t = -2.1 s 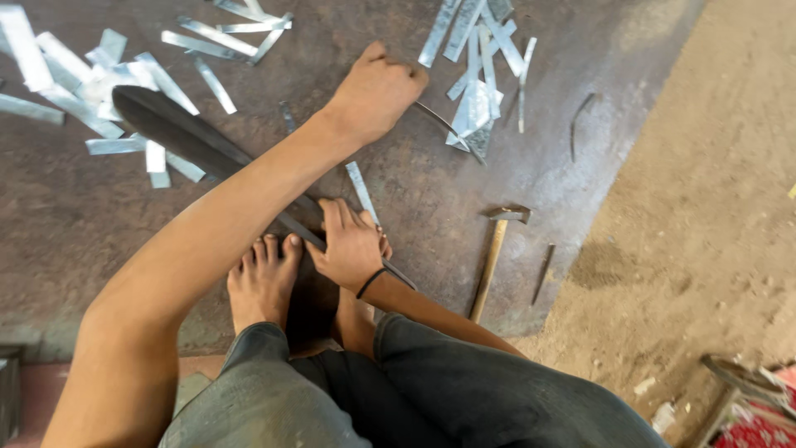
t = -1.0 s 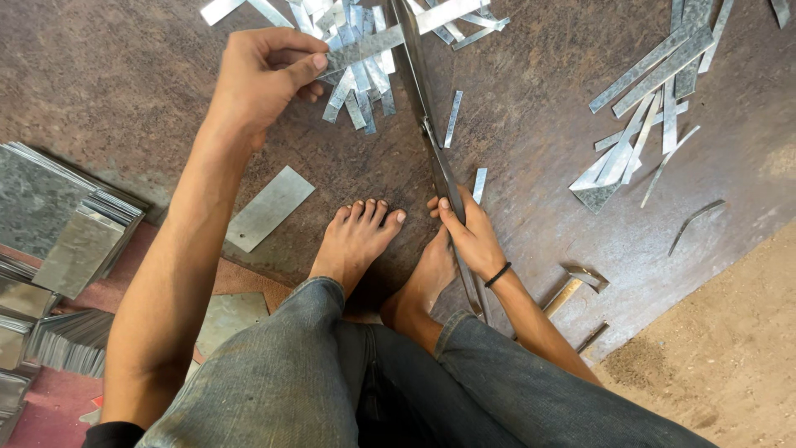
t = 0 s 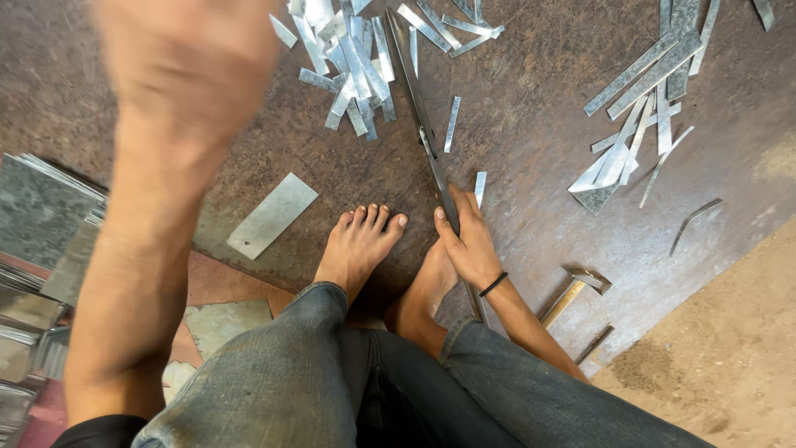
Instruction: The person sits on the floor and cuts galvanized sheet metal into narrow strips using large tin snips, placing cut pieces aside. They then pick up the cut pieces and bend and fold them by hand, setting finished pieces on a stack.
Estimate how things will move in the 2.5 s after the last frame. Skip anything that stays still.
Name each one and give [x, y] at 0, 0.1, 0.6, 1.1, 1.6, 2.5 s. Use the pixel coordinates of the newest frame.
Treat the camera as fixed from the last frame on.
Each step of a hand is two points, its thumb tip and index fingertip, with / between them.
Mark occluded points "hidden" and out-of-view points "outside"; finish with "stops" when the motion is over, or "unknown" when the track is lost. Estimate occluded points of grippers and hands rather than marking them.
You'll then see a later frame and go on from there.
long galvanized metal strip: hidden hidden hidden [296, 39] [353, 65] [420, 124]
right hand: [438, 211]/[447, 183] [437, 211]/[447, 183] [439, 210]/[446, 182] [433, 213]/[447, 182] [473, 185]/[488, 143] [510, 172]/[498, 175]

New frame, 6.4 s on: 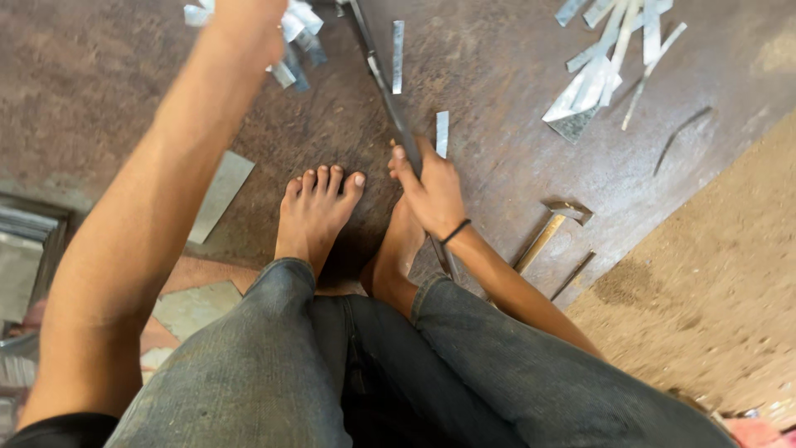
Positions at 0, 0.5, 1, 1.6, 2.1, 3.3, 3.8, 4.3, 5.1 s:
large tin snips: [376, 68] [379, 65] [379, 66] [388, 83] [394, 93] [401, 97] [407, 108] [403, 104] [358, 97]
long galvanized metal strip: hidden [360, 23] [356, 18] [351, 10] [347, 13] [350, 35] [354, 47] [349, 42] [212, 5]
right hand: [396, 149]/[398, 146] [396, 146]/[398, 151] [397, 143]/[407, 146] [397, 142]/[407, 150] [400, 143]/[402, 143] [402, 137]/[406, 146] [405, 140]/[408, 149] [403, 146]/[404, 134] [370, 162]/[403, 125]

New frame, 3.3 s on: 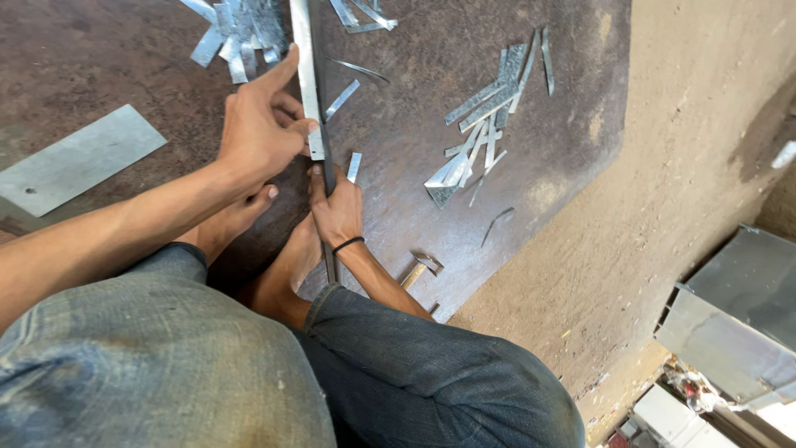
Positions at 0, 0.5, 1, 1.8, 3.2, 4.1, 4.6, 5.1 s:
large tin snips: [323, 137] [326, 147] [323, 143] [288, 122] [293, 130] stops
long galvanized metal strip: [306, 72] [307, 82] [305, 77] outside [331, 117] [345, 107] [329, 110] [335, 115]
left hand: [310, 126]/[293, 47] [311, 150]/[292, 74] [307, 157]/[297, 81] [277, 81]/[263, 54] [308, 87]/[312, 79] [337, 84]/[320, 78] [309, 74]/[306, 103] [323, 103]/[321, 85]
right hand: [316, 169]/[314, 179] [317, 173]/[315, 182] [315, 176]/[315, 168] [288, 179]/[321, 158] [351, 147]/[356, 145] [354, 132]/[358, 127] [339, 121]/[337, 117] [343, 121]/[342, 125]

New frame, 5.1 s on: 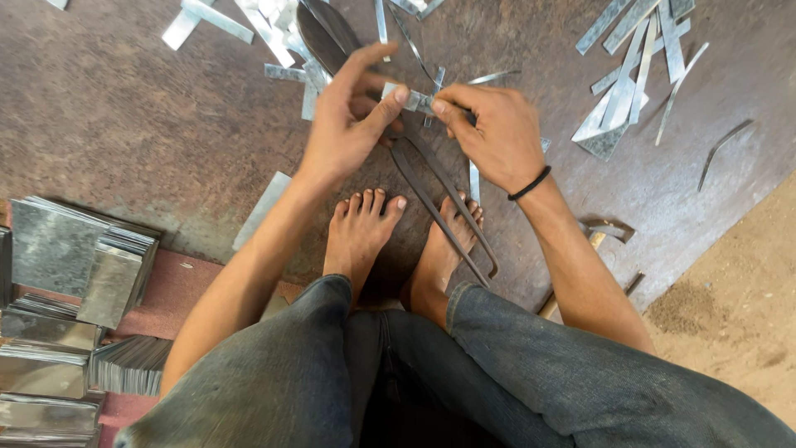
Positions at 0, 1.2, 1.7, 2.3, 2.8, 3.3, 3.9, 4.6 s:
large tin snips: [391, 132] [395, 119] [410, 115] [417, 131] [395, 111] stops
long galvanized metal strip: [423, 103] hidden hidden hidden hidden hidden [437, 91] [447, 104]
right hand: [434, 106]/[437, 109] [427, 201]/[430, 179] [435, 195]/[429, 159] [423, 167]/[431, 182] [408, 187]/[433, 171] [456, 150]/[511, 108] [482, 130]/[498, 136] [481, 115]/[491, 122]

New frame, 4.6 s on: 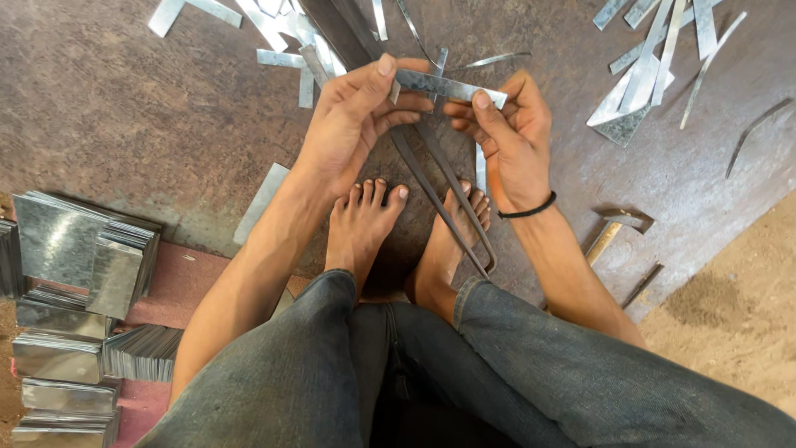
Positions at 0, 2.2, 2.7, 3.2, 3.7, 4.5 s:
large tin snips: [386, 109] [407, 88] [396, 88] [389, 99] stops
long galvanized metal strip: [445, 87] hidden hidden hidden [444, 120] [454, 119]
left hand: [386, 64]/[423, 73] [280, 19]/[270, 40] unknown
right hand: [484, 98]/[495, 105] [428, 166]/[444, 160] [416, 182]/[445, 150] [412, 179]/[463, 126] [431, 162]/[451, 70] [459, 111]/[460, 110]

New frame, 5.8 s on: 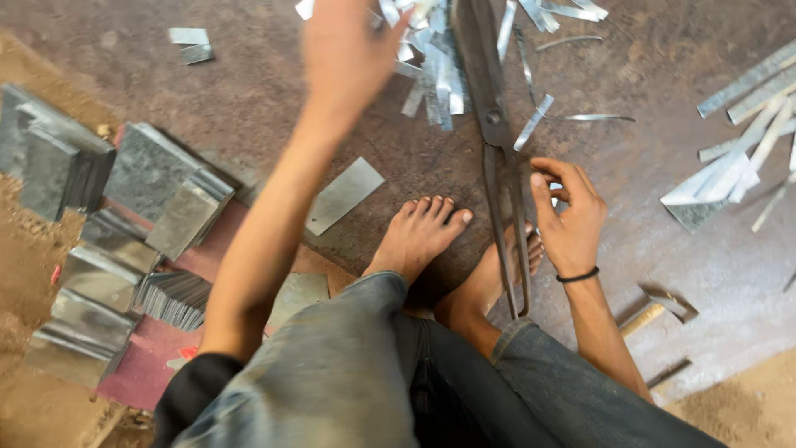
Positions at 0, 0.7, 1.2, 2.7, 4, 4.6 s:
short bent metal piece: hidden hidden [171, 38] outside [494, 85] [492, 114]
left hand: [401, 21]/[371, 3] [172, 54]/[155, 19] [435, 230]/[454, 211] outside [461, 70]/outside [464, 106]/[457, 19]
right hand: [537, 177]/[538, 164] [546, 172]/[547, 156] [553, 180]/[556, 165] [332, 56]/outside [496, 118]/outside [502, 137]/[484, 89]

